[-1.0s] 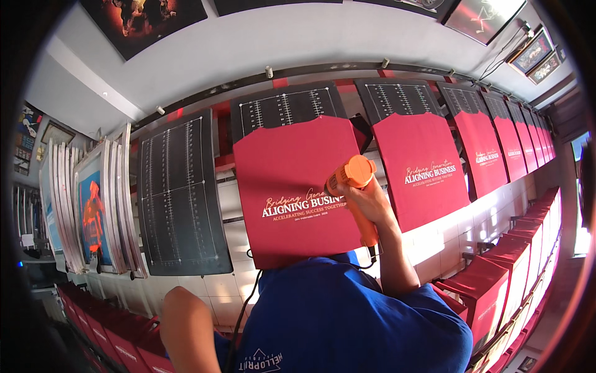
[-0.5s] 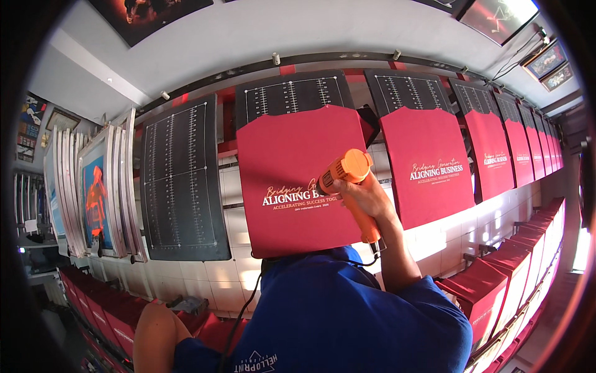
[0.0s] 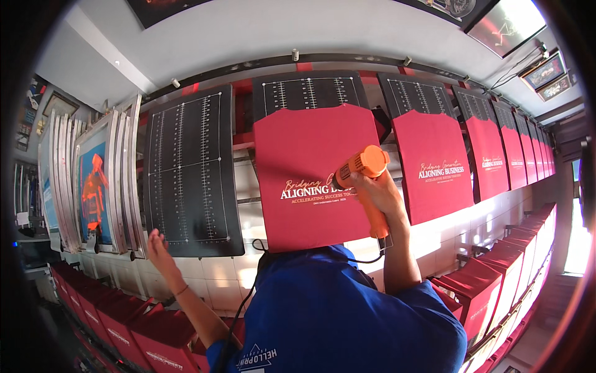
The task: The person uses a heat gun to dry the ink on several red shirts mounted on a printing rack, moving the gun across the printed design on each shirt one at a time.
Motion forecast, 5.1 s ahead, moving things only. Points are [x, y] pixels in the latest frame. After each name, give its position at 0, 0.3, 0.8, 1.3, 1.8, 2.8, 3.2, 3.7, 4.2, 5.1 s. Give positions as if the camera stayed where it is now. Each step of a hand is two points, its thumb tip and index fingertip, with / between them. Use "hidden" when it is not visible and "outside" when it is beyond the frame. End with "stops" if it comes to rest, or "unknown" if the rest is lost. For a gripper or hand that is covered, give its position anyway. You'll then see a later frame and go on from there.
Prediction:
orange heat gun: [368, 177] [364, 178] [354, 180] [356, 168] [342, 179] [334, 175] [325, 182] [320, 180] [310, 180] [299, 182]
left hand: [155, 238]/[156, 230] [172, 251]/[170, 259] [173, 247]/[178, 254] stops
right hand: [352, 175]/[357, 162] [349, 173]/[354, 161] [337, 179]/[343, 164] [340, 166]/[347, 151] [325, 180]/[327, 166] [319, 178]/[321, 162] [310, 185]/[312, 170] [306, 184]/[306, 170] [295, 184]/[299, 168] [283, 189]/[285, 173]

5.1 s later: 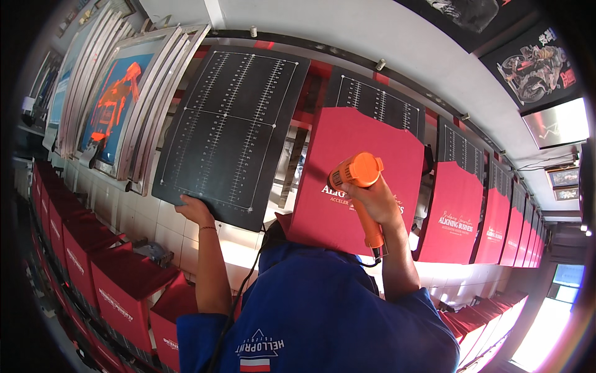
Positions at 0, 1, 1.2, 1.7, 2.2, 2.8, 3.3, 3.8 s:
orange heat gun: [360, 185] [360, 193] [364, 201] [366, 203] [379, 206] [393, 209] [406, 216] [414, 219]
right hand: [344, 185]/[348, 170] [343, 191]/[350, 177] [348, 198]/[355, 186] [351, 200]/[358, 188] [365, 203]/[374, 190] [381, 206]/[388, 194] [395, 211]/[400, 200] [403, 216]/[409, 204]

